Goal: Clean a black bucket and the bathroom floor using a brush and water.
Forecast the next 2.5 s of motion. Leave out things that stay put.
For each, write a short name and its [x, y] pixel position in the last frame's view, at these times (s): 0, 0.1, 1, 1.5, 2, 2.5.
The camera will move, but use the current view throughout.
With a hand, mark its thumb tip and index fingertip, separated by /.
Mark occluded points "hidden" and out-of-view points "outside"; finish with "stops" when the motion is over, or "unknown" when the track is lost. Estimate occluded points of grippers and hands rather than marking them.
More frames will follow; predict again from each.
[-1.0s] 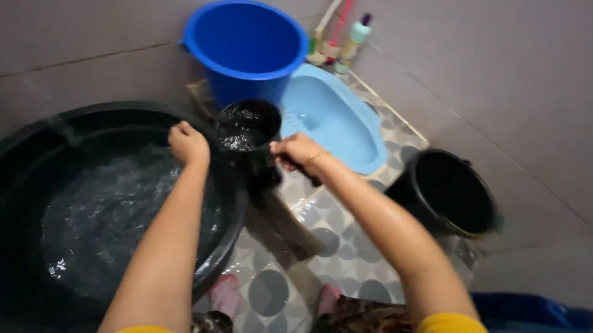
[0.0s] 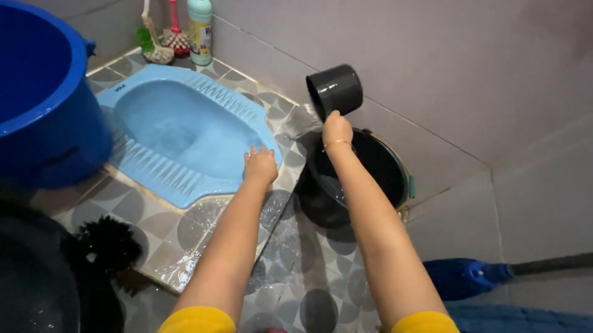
black plastic water dipper: [335, 92] [337, 85] outside outside outside [11, 41]
left hand: [270, 160]/[270, 150] [267, 159]/[267, 150] outside outside outside [55, 172]/[31, 153]
right hand: [333, 118]/[334, 120] [335, 120]/[335, 121] [31, 288]/[33, 286] outside outside [69, 84]/[91, 65]

